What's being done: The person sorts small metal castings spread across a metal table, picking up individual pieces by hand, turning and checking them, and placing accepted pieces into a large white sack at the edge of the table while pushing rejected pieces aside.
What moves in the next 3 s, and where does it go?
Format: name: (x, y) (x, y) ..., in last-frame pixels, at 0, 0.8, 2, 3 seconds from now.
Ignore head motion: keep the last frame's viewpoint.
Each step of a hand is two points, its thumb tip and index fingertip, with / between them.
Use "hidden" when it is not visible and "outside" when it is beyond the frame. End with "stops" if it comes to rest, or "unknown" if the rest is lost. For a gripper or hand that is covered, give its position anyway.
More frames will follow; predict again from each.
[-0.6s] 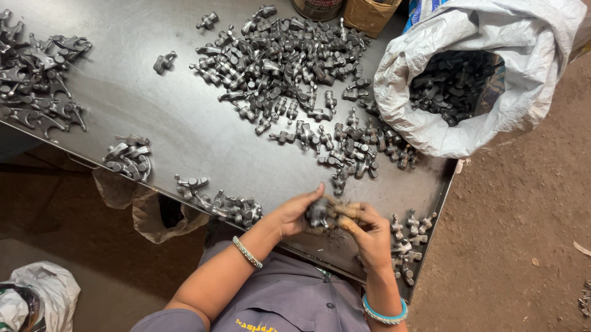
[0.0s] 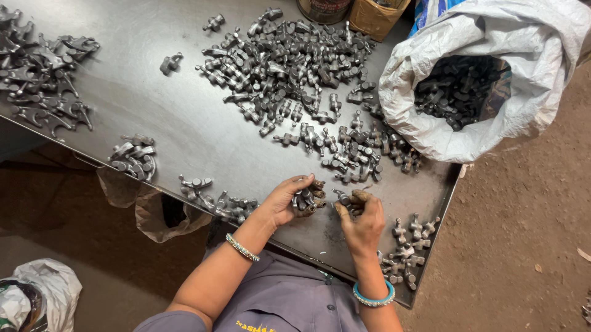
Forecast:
handful of small metal castings: (304, 199) (322, 210) hidden hidden
small cluster of metal castings: (346, 173) (346, 173) (351, 176) (335, 188)
left hand: (312, 176)/(313, 181) (332, 192)/(335, 195) (304, 141)/(310, 130) (294, 162)/(288, 128)
right hand: (338, 204)/(358, 194) (360, 214)/(351, 201) (351, 191)/(357, 171) (452, 266)/(464, 260)

